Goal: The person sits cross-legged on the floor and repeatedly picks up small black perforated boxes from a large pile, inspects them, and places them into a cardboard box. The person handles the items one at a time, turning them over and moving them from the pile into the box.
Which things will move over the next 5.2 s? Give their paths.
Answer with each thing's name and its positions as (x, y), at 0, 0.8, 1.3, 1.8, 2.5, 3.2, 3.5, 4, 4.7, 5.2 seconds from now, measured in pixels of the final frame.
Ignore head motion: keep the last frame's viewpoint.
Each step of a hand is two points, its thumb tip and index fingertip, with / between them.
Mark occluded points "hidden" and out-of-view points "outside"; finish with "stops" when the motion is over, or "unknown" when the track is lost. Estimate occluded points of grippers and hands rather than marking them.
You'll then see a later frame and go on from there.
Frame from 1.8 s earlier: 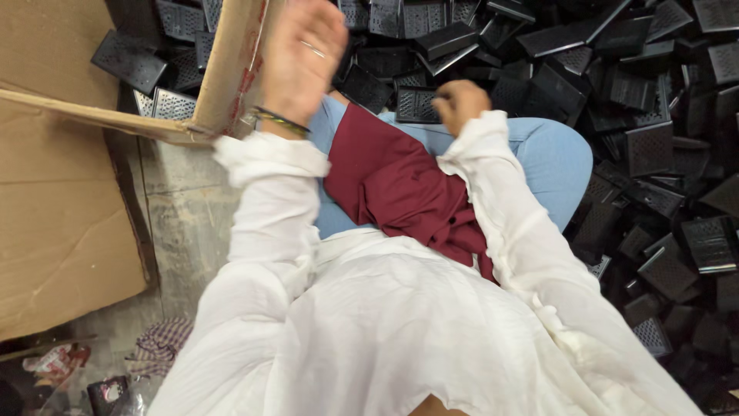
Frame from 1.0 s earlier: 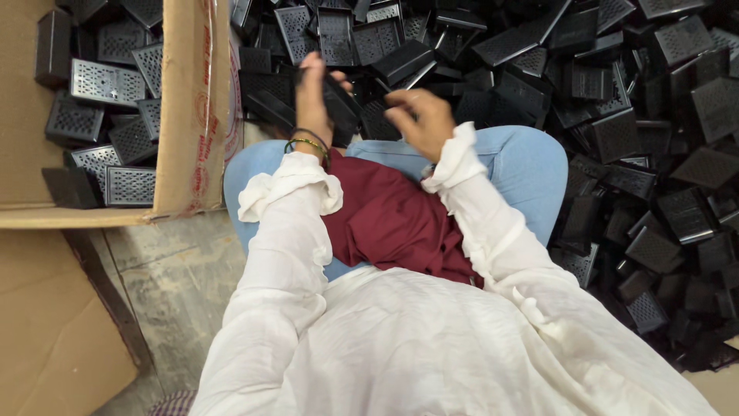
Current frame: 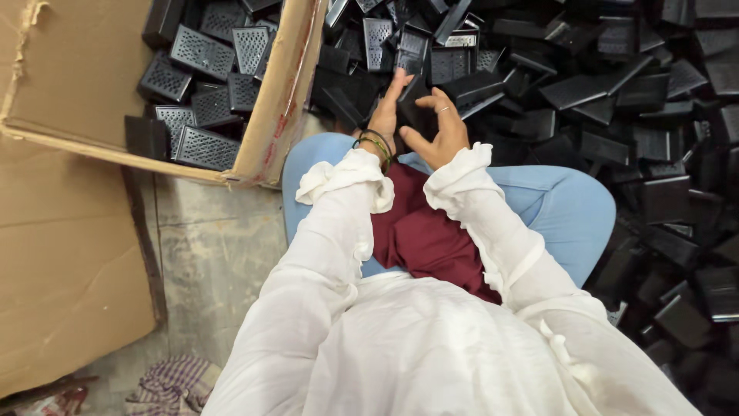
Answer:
black perforated plastic box: hidden hidden hidden hidden (353, 83) (391, 105) (399, 113) (390, 117) (400, 134) (399, 127)
left hand: (391, 72)/(419, 80) (375, 67)/(423, 62) (420, 79)/(420, 55) (355, 66)/(387, 60) (351, 62)/(340, 77) (389, 76)/(399, 65) (383, 73)/(404, 66) (383, 81)/(392, 73) (396, 97)/(402, 93) (393, 87)/(399, 84)
right hand: (403, 133)/(422, 101) (411, 125)/(425, 97) (443, 111)/(444, 94) (435, 7)/outside (353, 96)/(354, 74) (449, 136)/(458, 115) (553, 155)/(571, 133) (498, 118)/(510, 97) (524, 78)/(532, 40) (502, 102)/(513, 83)

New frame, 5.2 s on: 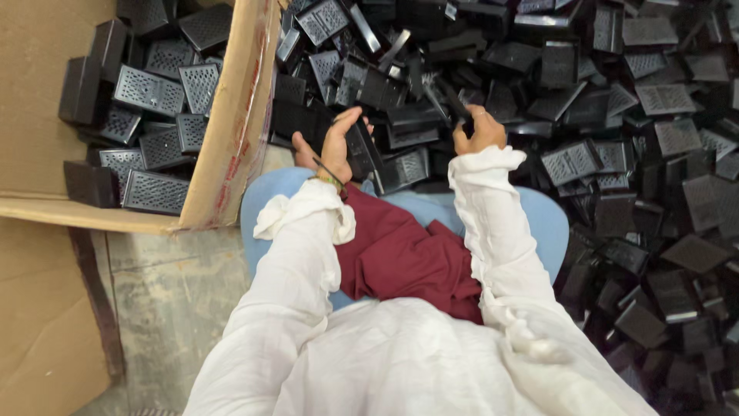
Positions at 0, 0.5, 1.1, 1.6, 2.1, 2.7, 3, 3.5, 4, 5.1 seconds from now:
black perforated plastic box: (363, 148) (365, 147) (384, 134) (372, 140) (369, 131) (401, 93) (314, 83) (158, 66) stops
black perforated plastic box: hidden hidden hidden hidden hidden hidden (382, 172) (387, 171) (346, 140) (378, 152)
left hand: (352, 112)/(359, 108) (361, 98)/(372, 102) (387, 111)/(380, 124) (323, 94)/(370, 93) (378, 108)/(375, 86) (401, 115)/(401, 103) (296, 99)/(316, 92) (316, 97)/(343, 95) (330, 101)/(320, 95) (379, 107)/(392, 113)
right hand: (459, 123)/(467, 105) (452, 113)/(457, 106) (384, 143)/(398, 119) (373, 158)/(381, 129) (382, 142)/(386, 118) (426, 104)/(434, 93) (384, 31)/(385, 12) (408, 166)/(404, 153) (409, 137)/(416, 123) (373, 146)/(383, 128)

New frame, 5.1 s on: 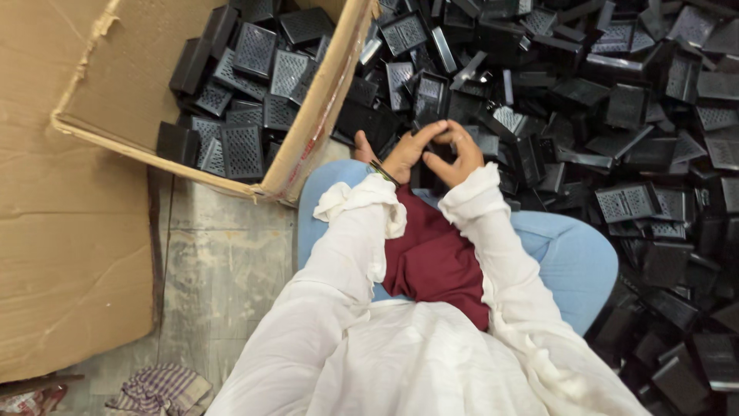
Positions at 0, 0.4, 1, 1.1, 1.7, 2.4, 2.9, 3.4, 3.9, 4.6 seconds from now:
black perforated plastic box: (433, 162) (426, 141) (428, 140) (429, 140) (429, 140) (461, 79) (233, 94) stops
black perforated plastic box: hidden (432, 91) (432, 91) (432, 91) (432, 91) (433, 94) (433, 96) (408, 153) (405, 163) (407, 161)
left hand: (440, 121)/(450, 129) (386, 101)/(428, 101) (390, 103)/(433, 104) (391, 103)/(432, 105) (434, 117)/(438, 106) (430, 109)/(435, 96) (374, 109)/(386, 110) (410, 121)/(400, 115) (404, 133)/(399, 127) (406, 128)/(405, 126)
right hand: (426, 157)/(440, 141) (421, 160)/(434, 133) (423, 159)/(436, 133) (425, 161)/(436, 137) (420, 159)/(432, 133) (474, 92)/(488, 83) (415, 126)/(432, 113) (437, 159)/(436, 155) (527, 124)/(543, 107) (522, 128)/(521, 112)

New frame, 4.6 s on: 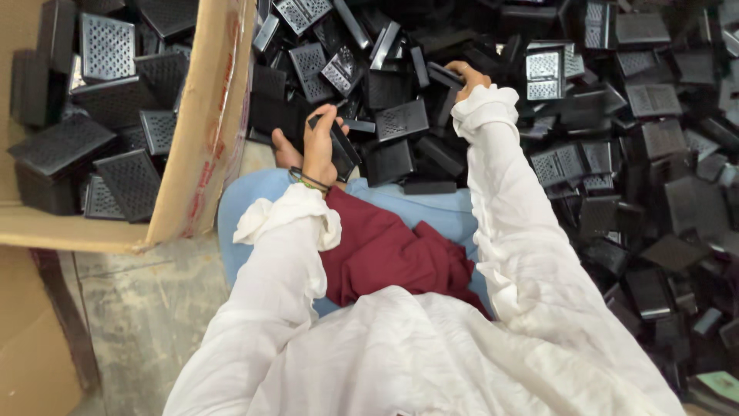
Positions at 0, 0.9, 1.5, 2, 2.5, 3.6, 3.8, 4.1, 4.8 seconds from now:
black perforated plastic box: (338, 144) (448, 99) (401, 132) (386, 157) (389, 168) hidden hidden hidden hidden
black perforated plastic box: hidden hidden hidden hidden hidden (382, 146) (382, 146) (382, 148) (347, 136)
left hand: (331, 107)/(331, 104) (359, 93)/(361, 94) (403, 125)/(397, 113) (365, 84)/(399, 91) (410, 114)/(403, 97) (305, 148)/(305, 124) (206, 79)/(233, 59) (313, 81)/(321, 81) (339, 96)/(343, 78)
right hand: (453, 89)/(450, 71) (452, 96)/(456, 84) (395, 134)/(406, 114) (388, 177)/(394, 145) (399, 183)/(396, 158) (430, 130)/(432, 110) (437, 132)/(449, 115) (387, 162)/(377, 139) (379, 140)/(387, 129)

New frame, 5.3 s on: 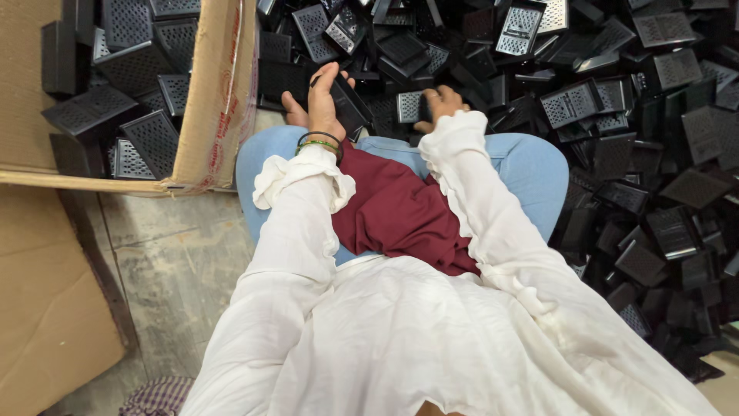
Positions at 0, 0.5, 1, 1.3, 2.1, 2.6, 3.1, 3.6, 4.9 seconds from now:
black perforated plastic box: (348, 106) (354, 110) (374, 101) (362, 96) (355, 102) (357, 70) hidden hidden hidden
left hand: (334, 59)/(335, 57) (349, 67)/(343, 66) (368, 72)/(374, 71) (355, 59)/(360, 66) (352, 62)/(353, 52) (365, 96)/(352, 97) outside/(167, 21) (306, 59)/(300, 32) (390, 95)/(357, 43)
right hand: (423, 126)/(429, 98) (405, 135)/(418, 111) (373, 79)/(381, 54) (355, 102)/(370, 73) (359, 106)/(361, 83) (380, 94)/(389, 77) outside (327, 39)/(323, 18) (387, 118)/(378, 114)

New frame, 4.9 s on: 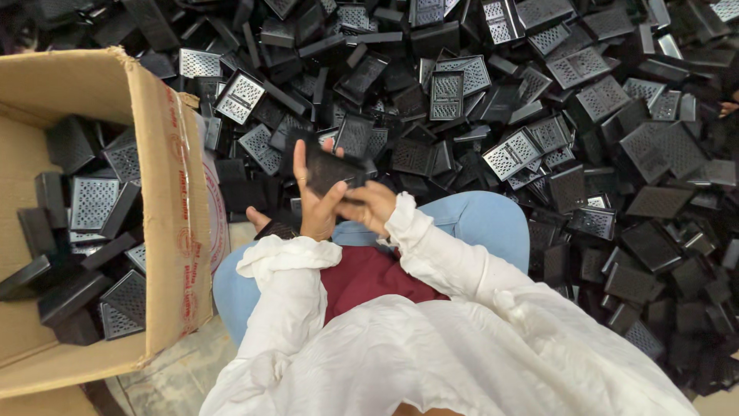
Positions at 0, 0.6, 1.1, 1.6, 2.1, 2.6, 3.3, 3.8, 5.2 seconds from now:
black perforated plastic box: (333, 171) (321, 185) (319, 176) (325, 169) (321, 175) (269, 195) (95, 209) stops
black perforated plastic box: hidden hidden hidden hidden hidden (315, 208) (344, 224) (317, 200) (322, 175)
left hand: (342, 185)/(302, 145) (298, 151)/(297, 152) (269, 152)/(306, 137) (279, 156)/(314, 136) (320, 161)/(308, 142) (228, 179)/(236, 155) (354, 207)/(368, 199) (301, 172)/(305, 169) (292, 160)/(312, 143)
right hand: (352, 192)/(343, 188) (447, 123)/(456, 97) (344, 181)/(351, 143) (324, 198)/(325, 161) (322, 206)/(320, 169) (333, 173)/(328, 161) (357, 203)/(344, 192) (409, 135)/(417, 112) (326, 216)/(330, 181)

